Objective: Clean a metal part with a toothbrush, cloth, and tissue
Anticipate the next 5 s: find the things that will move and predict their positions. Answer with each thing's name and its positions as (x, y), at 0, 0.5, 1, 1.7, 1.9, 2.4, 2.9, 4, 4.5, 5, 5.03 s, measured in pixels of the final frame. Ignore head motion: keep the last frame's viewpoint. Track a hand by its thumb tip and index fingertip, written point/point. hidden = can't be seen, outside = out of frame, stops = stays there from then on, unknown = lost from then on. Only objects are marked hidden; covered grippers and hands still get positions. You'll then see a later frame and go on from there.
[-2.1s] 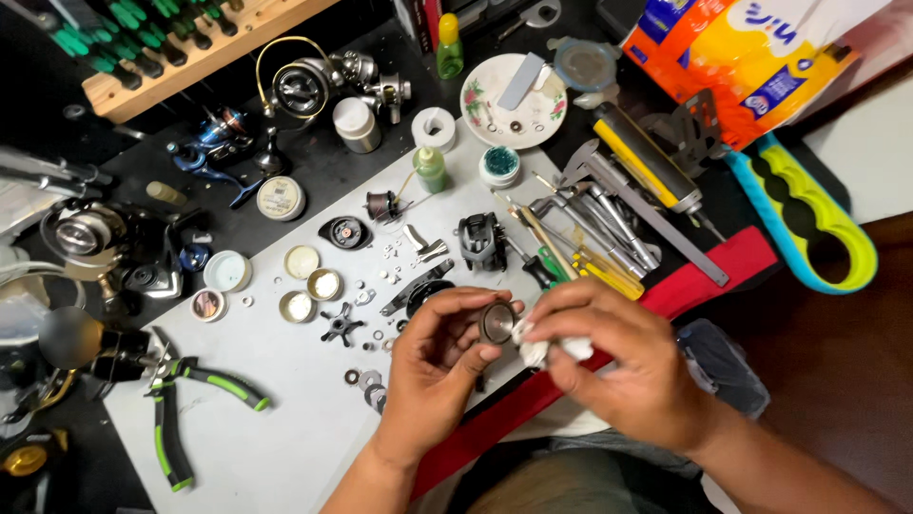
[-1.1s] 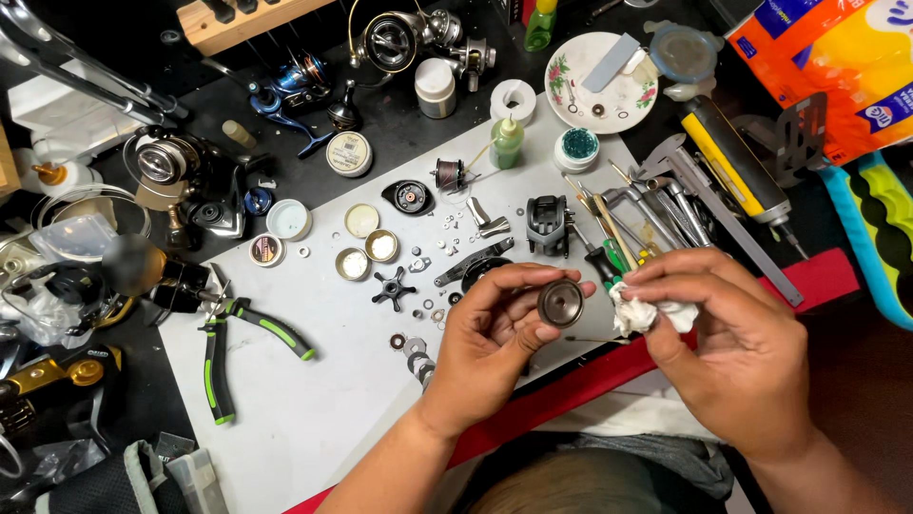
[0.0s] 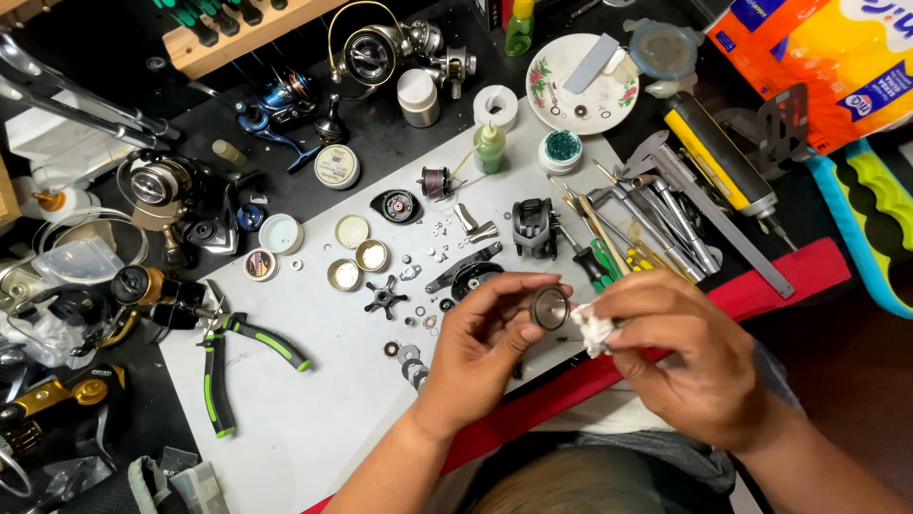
round metal gear: (549, 308) (503, 302) (523, 304) (542, 328) (546, 328) (545, 321) (521, 301) (538, 309) (540, 310) (601, 383) (606, 389)
crumpled white tissue: (595, 328) (710, 223) (592, 283) (607, 320) (607, 325) (648, 303) (649, 237) (676, 237) stops
left hand: (541, 326)/(551, 283) (475, 290)/(535, 281) (494, 283)/(553, 296) (527, 308)/(560, 340) (533, 311)/(573, 330) (519, 306)/(580, 307) (492, 294)/(561, 275) (519, 322)/(556, 274) (522, 322)/(558, 275) (616, 390)/(608, 378) (618, 396)/(612, 387)
right hand: (609, 347)/(618, 336) (710, 217)/(698, 214) (553, 301)/(562, 282) (544, 326)/(540, 301) (550, 319)/(552, 301) (579, 291)/(581, 277) (620, 250)/(619, 229) (630, 282)/(627, 270) (639, 283)/(635, 272) (617, 407)/(619, 376) (620, 412)/(620, 380)

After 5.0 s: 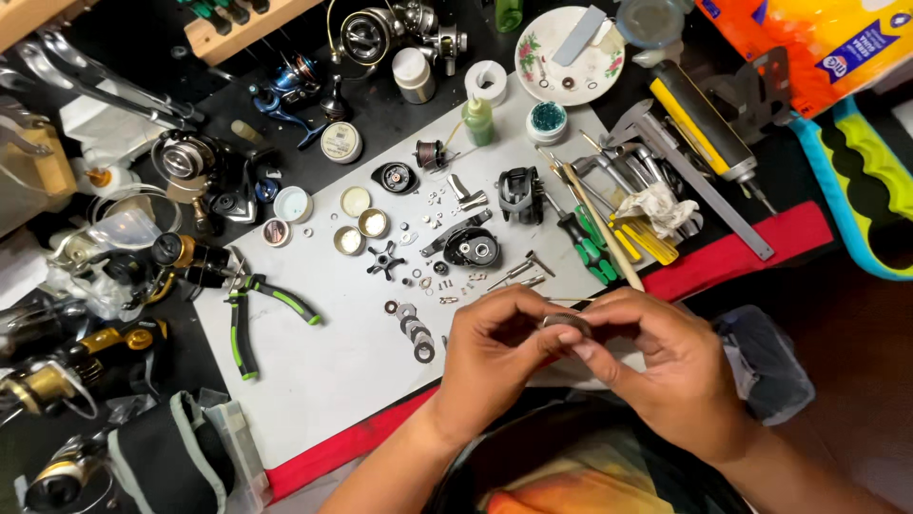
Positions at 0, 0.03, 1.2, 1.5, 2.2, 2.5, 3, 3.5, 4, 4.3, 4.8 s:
round metal gear: (566, 327) (570, 332) outside outside outside outside outside (574, 501) (549, 483) (569, 508) (553, 486)
crumpled white tissue: (656, 208) (656, 208) (656, 208) (656, 208) (656, 208) (656, 208) (656, 208) (656, 208) (667, 229) (607, 445) (557, 445)
left hand: (575, 331)/(571, 322) (576, 336)/(573, 329) outside outside outside outside outside (576, 505)/(571, 493) (553, 489)/(553, 477) outside/(577, 496) (560, 492)/(550, 472)
right hand: (582, 350)/(584, 322) (585, 354)/(586, 326) outside outside outside outside outside (647, 394)/(642, 373) (680, 245)/(694, 254) (617, 481)/(627, 472) (592, 497)/(583, 465)

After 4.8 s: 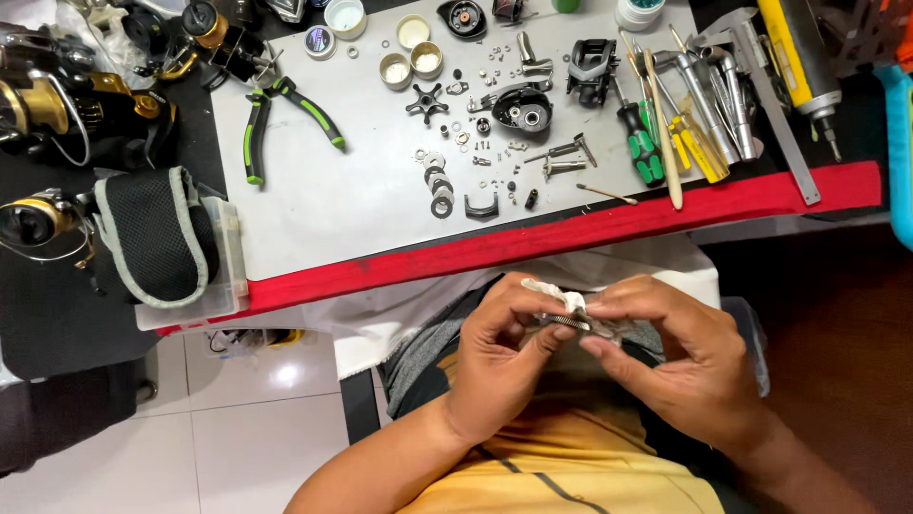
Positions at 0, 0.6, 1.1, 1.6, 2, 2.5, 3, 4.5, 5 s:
round metal gear: (562, 321) (579, 316) (575, 326) (585, 333) (569, 335) (562, 331) (567, 331) (573, 325) (579, 322)
crumpled white tissue: (568, 301) (601, 313) (610, 312) (601, 310) (597, 306) (600, 304) (598, 303) (582, 293) (595, 295)
wooden toothbrush: (663, 130) (663, 130) (687, 97) (691, 321) (686, 323) (685, 328) (691, 321) (681, 308) (670, 322)
left hand: (568, 326)/(562, 310) (581, 319)/(569, 309) (567, 318)/(583, 314) (573, 322)/(580, 321) (561, 321)/(570, 324) (568, 317)/(567, 318) (567, 318)/(564, 319) (560, 323)/(543, 320) (572, 329)/(565, 315)
right hand: (594, 346)/(596, 313) (679, 121)/(687, 115) (694, 78)/(700, 77) (652, 325)/(671, 326) (638, 314)/(659, 317) (633, 326)/(659, 326) (641, 323)/(666, 326) (643, 317)/(663, 317) (605, 337)/(619, 328)

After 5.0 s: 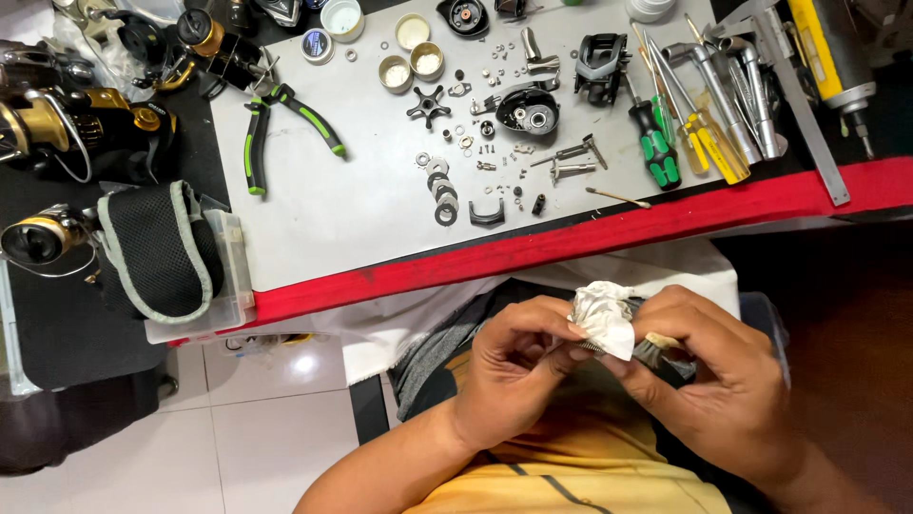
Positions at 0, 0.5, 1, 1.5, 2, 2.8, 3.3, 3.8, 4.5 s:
round metal gear: (588, 344) (601, 346) (597, 346) (589, 342) (573, 331) (591, 345) (578, 348) (565, 295) (551, 267)
crumpled white tissue: (605, 316) (611, 313) (611, 313) (608, 311) (591, 295) (590, 308) (592, 311) (595, 288) (579, 258)
wooden toothbrush: (685, 344) (691, 350) (688, 349) (694, 331) (676, 347) (669, 346) (674, 345) (732, 172) (706, 90)
left hand: (581, 351)/(573, 337) (577, 341)/(591, 338) (567, 340)/(588, 340) (577, 339)/(577, 334) (584, 342)/(576, 324) (577, 336)/(576, 342) (575, 340)/(563, 340) (552, 294)/(559, 288) (536, 260)/(532, 263)
right hand: (615, 361)/(631, 349) (633, 392)/(638, 338) (647, 347)/(684, 349) (686, 327)/(698, 352) (608, 338)/(612, 327) (640, 342)/(658, 338) (635, 344)/(657, 345) (730, 187)/(723, 145) (691, 101)/(701, 81)

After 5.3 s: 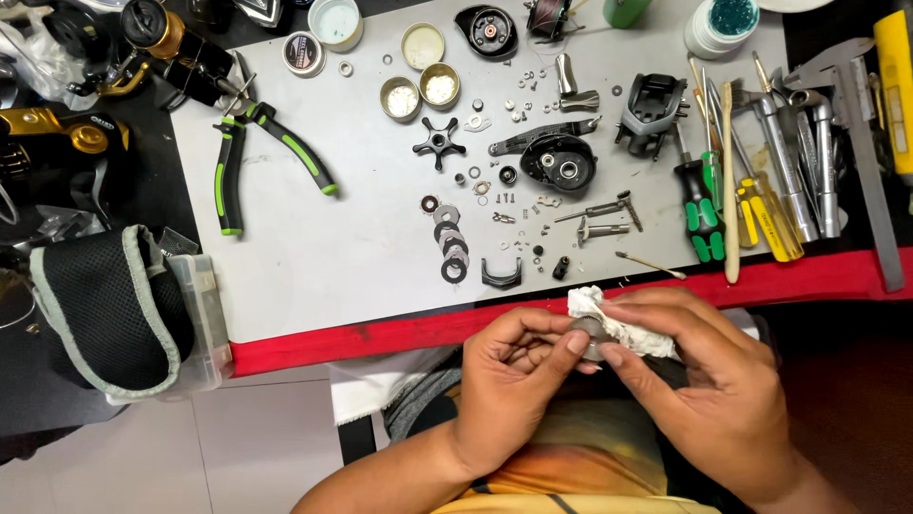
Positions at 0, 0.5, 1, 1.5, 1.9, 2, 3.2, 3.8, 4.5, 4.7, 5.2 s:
round metal gear: (591, 338) (611, 352) (608, 384) (597, 385) (576, 363) (562, 355) (559, 342) (561, 356) (391, 257) (384, 256) (367, 251)
crumpled white tissue: (622, 326) (642, 336) (637, 361) (653, 361) (603, 333) (583, 332) (588, 340) (610, 354) (660, 312) (661, 296) (539, 255)
left hand: (579, 344)/(576, 332) (589, 355)/(588, 347) (579, 380)/(578, 369) (570, 396)/(597, 345) (559, 369)/(577, 331) (557, 362)/(562, 331) (554, 354)/(548, 323) (551, 355)/(552, 325) (383, 277)/(383, 269) (381, 279)/(386, 277) (413, 320)/(398, 247)
right hand: (617, 341)/(611, 311) (622, 336)/(622, 329) (608, 372)/(618, 358) (634, 365)/(642, 353) (612, 386)/(611, 354) (581, 400)/(571, 366) (584, 352)/(590, 327) (593, 360)/(594, 339) (676, 317)/(678, 307) (692, 306)/(682, 281) (548, 274)/(563, 254)

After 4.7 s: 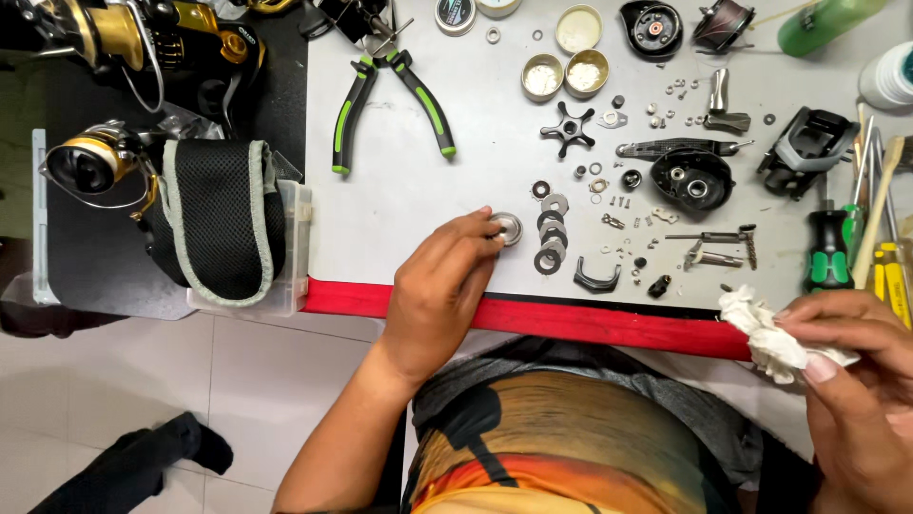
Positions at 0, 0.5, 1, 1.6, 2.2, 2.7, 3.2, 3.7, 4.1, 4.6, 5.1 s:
crumpled white tissue: (770, 340) (662, 266) (588, 132) (588, 106) (617, 127) (624, 122) (571, 143) (579, 148) (586, 140) (590, 128) (592, 112)
black flat washer: (546, 261) (546, 261) (546, 261) (556, 259) (632, 140) hidden hidden hidden (628, 130) (584, 115) (614, 115)
left hand: (491, 251)/(499, 250) (540, 298)/(540, 222) (549, 113)/(560, 102) (562, 100)/(564, 62) (588, 125)/(591, 86) (599, 146)/(598, 97) (574, 101)/(575, 124) (581, 109)/(589, 113) (584, 110)/(598, 94) (567, 90)/(603, 88) (562, 86)/(610, 81)
right hand: (806, 359)/(799, 330) (668, 288)/(694, 271) (590, 244)/(600, 238) (563, 260)/(571, 257) (648, 129)/(667, 122) (639, 135)/(648, 114) (625, 144)/(635, 111) (640, 144)/(654, 112) (650, 128)/(657, 111) (621, 122)/(626, 117) (618, 108)/(640, 99)

